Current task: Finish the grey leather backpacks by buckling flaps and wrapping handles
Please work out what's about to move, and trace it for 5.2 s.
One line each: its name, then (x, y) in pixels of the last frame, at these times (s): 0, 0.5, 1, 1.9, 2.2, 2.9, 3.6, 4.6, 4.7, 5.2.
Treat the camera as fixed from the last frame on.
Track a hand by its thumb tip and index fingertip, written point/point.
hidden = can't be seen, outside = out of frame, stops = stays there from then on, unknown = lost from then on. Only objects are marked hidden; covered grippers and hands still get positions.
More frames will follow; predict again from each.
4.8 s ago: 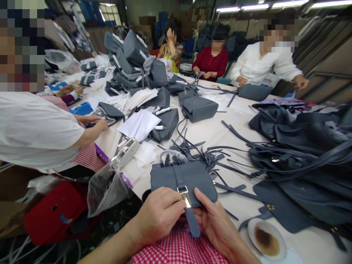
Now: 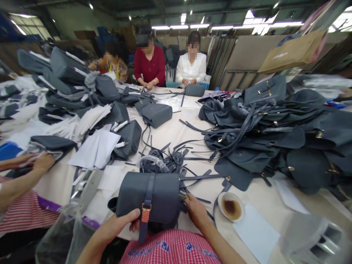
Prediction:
grey leather backpack with gold buckle: (150, 199) (145, 208) (148, 210) stops
grey leather tag with thin strap: hidden hidden (210, 195) (175, 234) (151, 211) (147, 218) (146, 203) (151, 201) stops
left hand: (141, 209)/(135, 230) (133, 224)/(130, 247) unknown
right hand: (193, 207)/(183, 202) (194, 196)/(191, 195) (218, 191)/(219, 191) (191, 234)/(187, 206) (148, 217)/(148, 231) (139, 205)/(144, 210) (146, 206)/(148, 192) (152, 205)/(154, 193) (153, 206)/(156, 197) (149, 206)/(157, 200)

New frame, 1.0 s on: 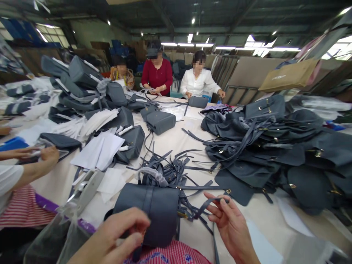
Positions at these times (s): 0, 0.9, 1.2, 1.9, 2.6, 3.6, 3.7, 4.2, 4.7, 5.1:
grey leather tag with thin strap: (212, 203) (178, 237) (154, 214) (150, 220) (149, 206) (154, 204) (153, 205) (152, 204) (155, 206) (156, 207)
right hand: (219, 199)/(220, 200) (193, 239)/(189, 211) (152, 219)/(150, 233) (144, 206)/(147, 213) (149, 209)/(150, 196) (155, 207)/(157, 197) (156, 209)/(158, 201) (152, 209)/(159, 204) (158, 209)/(160, 202) (158, 216)/(163, 218)

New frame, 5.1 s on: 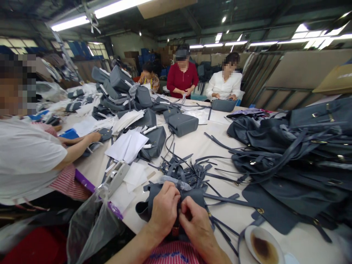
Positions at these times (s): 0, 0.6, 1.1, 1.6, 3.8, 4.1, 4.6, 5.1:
grey leather tag with thin strap: (179, 204) (180, 209) (174, 208) (168, 223) hidden (170, 207) (164, 212) (167, 216)
white tissue paper sheet: hidden hidden outside outside outside (221, 239) (165, 220) (161, 215)
left hand: (175, 195)/(179, 201) (177, 198)/(179, 203) (178, 202)/(176, 205) (178, 191)/(176, 195) unknown
right hand: (181, 214)/(186, 217) (183, 226)/(187, 226) (178, 233)/(180, 230) (172, 243)/(171, 241) outside (230, 221)/(220, 222) (178, 196)/(173, 197) (168, 204)/(170, 194)

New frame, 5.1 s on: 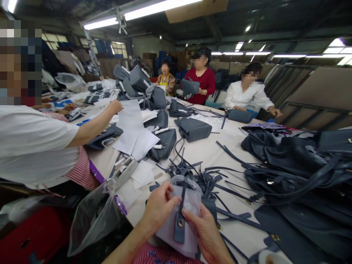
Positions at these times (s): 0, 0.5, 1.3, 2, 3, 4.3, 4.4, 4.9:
grey leather tag with thin strap: (180, 221) (184, 225) (185, 226) (188, 226) hidden (187, 221) (190, 220) (189, 224)
white tissue paper sheet: (180, 220) (181, 224) (181, 214) (185, 212) hidden (189, 213) (191, 211) (188, 218)
left hand: (176, 199)/(172, 196) (182, 205)/(180, 202) (190, 202)/(183, 205) (191, 193)/(187, 197) unknown
right hand: (183, 210)/(183, 200) (185, 211)/(185, 201) (187, 202)/(186, 210) (193, 232)/(200, 229) (195, 233)/(194, 229) (182, 240)/(186, 212) (194, 234)/(193, 213) (190, 193)/(192, 198)

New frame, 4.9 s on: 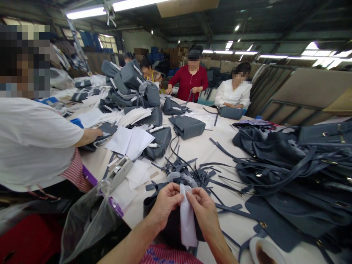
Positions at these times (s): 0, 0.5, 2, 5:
grey leather tag with thin strap: (188, 221) (185, 216) (181, 223) (181, 204)
white tissue paper sheet: (188, 216) (185, 212) (181, 219) (181, 201)
left hand: (187, 195)/(183, 193) (186, 194)/(176, 192) (182, 194)/(179, 188) (188, 185)/(185, 190)
right hand: (187, 191)/(190, 195) (185, 190)/(183, 183) (185, 190)/(188, 190) (223, 217)/(226, 232)

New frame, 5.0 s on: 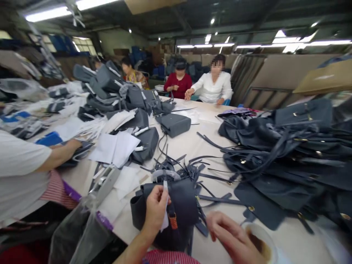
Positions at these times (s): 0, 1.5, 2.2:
grey leather backpack with gold buckle: (169, 209) (169, 209) (164, 218)
grey leather tag with thin strap: (164, 211) (155, 218) (154, 222)
white tissue paper sheet: (164, 208) (155, 214) (154, 221)
left hand: (171, 189)/(169, 194) (157, 198)/(158, 198) (159, 199)/(152, 203)
right hand: (202, 220)/(208, 234) (162, 194)/(167, 193) (159, 194)/(159, 188)

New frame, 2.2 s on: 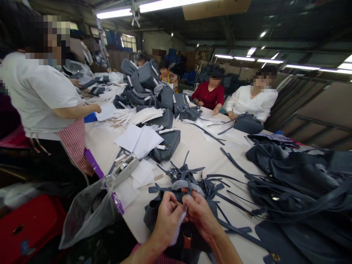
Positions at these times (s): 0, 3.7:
grey leather backpack with gold buckle: (180, 222) (221, 135)
right hand: (187, 198)/(184, 191) (227, 226)/(224, 224)

